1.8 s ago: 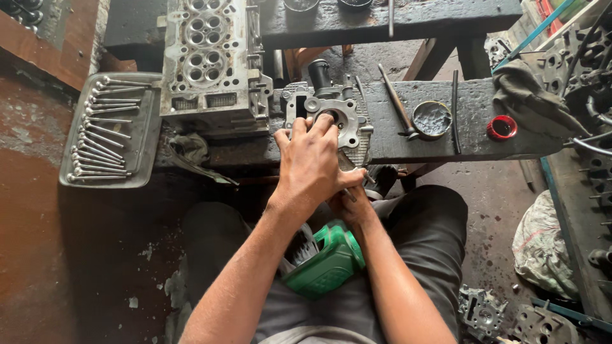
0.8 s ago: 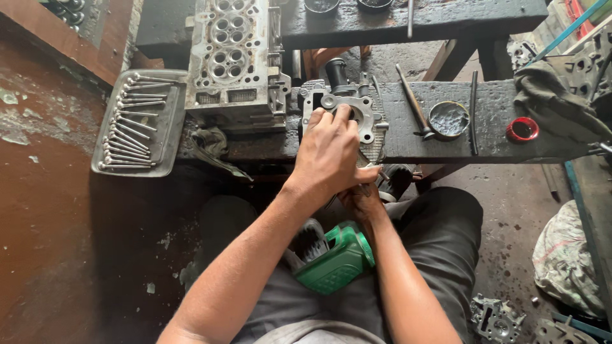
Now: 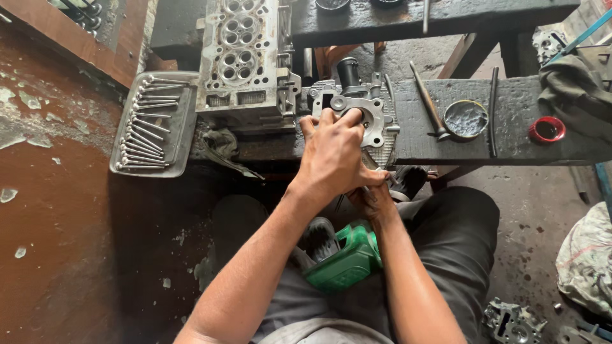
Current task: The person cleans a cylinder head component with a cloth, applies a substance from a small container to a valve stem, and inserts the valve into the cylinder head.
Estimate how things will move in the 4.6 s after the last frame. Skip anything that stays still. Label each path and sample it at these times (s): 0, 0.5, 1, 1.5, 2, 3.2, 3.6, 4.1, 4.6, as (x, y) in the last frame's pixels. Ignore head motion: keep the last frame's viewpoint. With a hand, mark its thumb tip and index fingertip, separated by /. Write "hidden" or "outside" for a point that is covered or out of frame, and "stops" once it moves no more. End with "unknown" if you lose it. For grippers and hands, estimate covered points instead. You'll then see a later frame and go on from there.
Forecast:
left hand: (386, 181)/(350, 145) (275, 178)/(275, 176) (351, 185)/(352, 178) (351, 188)/(350, 183) (351, 189)/(349, 185) (341, 192)/(348, 193) (344, 200)/(352, 199) (342, 205)/(350, 204) (340, 197)/(348, 196)
right hand: (355, 171)/(349, 165) (348, 194)/(352, 186) (348, 194)/(351, 188) (360, 197)/(358, 190) (363, 186)/(364, 178) unknown

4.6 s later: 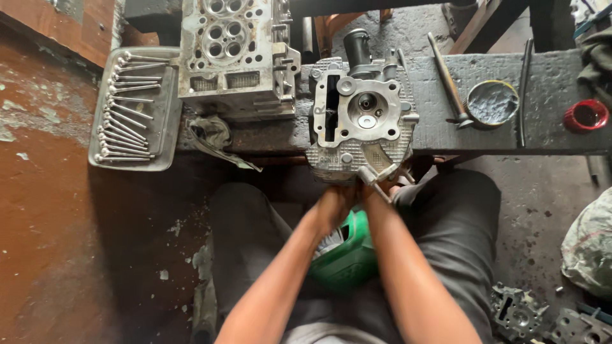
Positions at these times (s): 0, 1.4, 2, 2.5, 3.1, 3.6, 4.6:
left hand: (348, 185)/(358, 184) (351, 174)/(357, 181) (347, 190)/(356, 186) (349, 200)/(360, 199) (345, 176)/(353, 175) (344, 171)/(351, 169) (345, 181)/(355, 182)

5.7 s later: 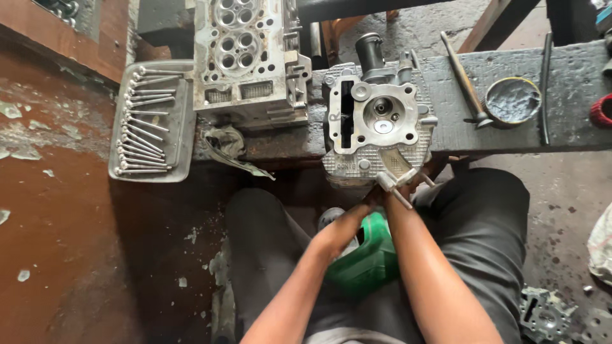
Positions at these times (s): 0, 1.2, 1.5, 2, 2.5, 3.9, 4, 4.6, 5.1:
small round-headed steel engine valve: (383, 126) (397, 121) (398, 122) (401, 117) (399, 121) (394, 119) (394, 120) (390, 121) (399, 119)
left hand: (367, 212)/(380, 205) (384, 190)/(383, 180) (384, 190)/(384, 180) (380, 187)/(383, 173) (382, 190)/(381, 176) (391, 191)/(392, 185) (392, 192)/(392, 181) (387, 192)/(380, 176) (378, 187)/(379, 171)

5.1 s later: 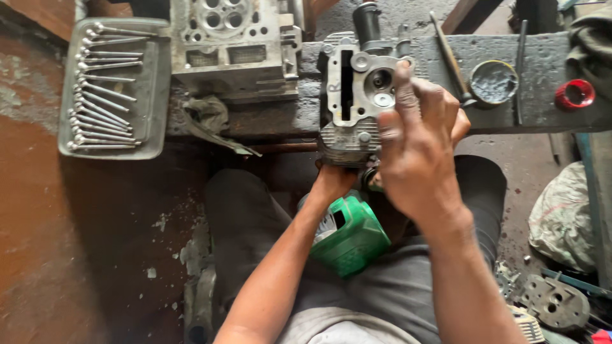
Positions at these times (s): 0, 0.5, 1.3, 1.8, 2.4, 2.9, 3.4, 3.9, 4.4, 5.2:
small round-headed steel engine valve: (383, 99) (392, 94) (376, 97) (352, 99) (346, 97) (351, 107) (348, 102) (355, 104) stops
left hand: (361, 165)/(362, 151) (364, 170)/(363, 160) (369, 175)/(364, 157) (352, 179)/(353, 168) (335, 161)/(336, 157) (337, 165)/(347, 163) (339, 178)/(346, 171) (341, 183)/(348, 168) (331, 162)/(345, 159) (329, 192)/(337, 177)
right hand: (376, 117)/(391, 68) (218, 131)/(213, 112) (401, 159)/(389, 165) (369, 143)/(359, 145) (332, 182)/(323, 184) (344, 171)/(336, 173) (352, 151)/(344, 153) (362, 135)/(354, 136) (353, 149)/(346, 150) (361, 137)/(354, 136)

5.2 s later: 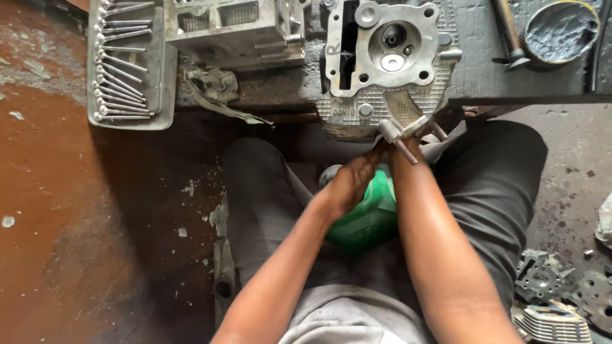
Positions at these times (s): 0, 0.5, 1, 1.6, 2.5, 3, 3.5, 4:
small round-headed steel engine valve: (392, 62) (391, 66) (389, 59) (390, 62) (391, 62) (395, 62) (401, 64) (420, 64)
left hand: (356, 165)/(366, 149) (366, 153)/(370, 142) (365, 132)/(371, 127) (364, 143)/(373, 138) (366, 147)/(374, 141) (371, 159)/(380, 146) (364, 150)/(380, 141) (389, 166)/(398, 159)
right hand: (397, 102)/(389, 102) (383, 127)/(376, 127) (362, 150)/(356, 148) (375, 132)/(370, 130) (383, 128)/(378, 125) (394, 110)/(390, 107) (392, 119)/(388, 115) (403, 120)/(400, 116)

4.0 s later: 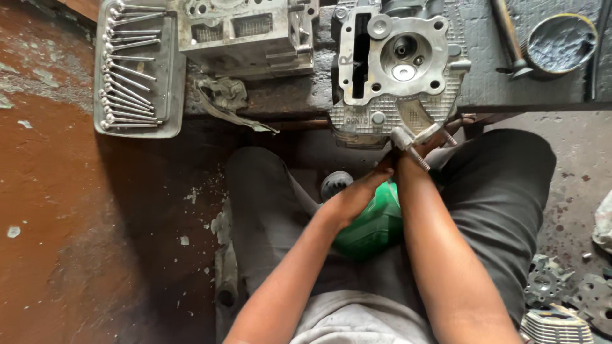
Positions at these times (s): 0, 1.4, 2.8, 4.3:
small round-headed steel engine valve: (404, 73) (412, 71) stops
left hand: (379, 171)/(388, 164) (381, 153)/(382, 142) (383, 151)/(387, 136) (392, 150)/(378, 132)
right hand: (390, 126)/(388, 123) (521, 103)/(554, 77) (441, 110)/(407, 78) (289, 146)/(286, 102)

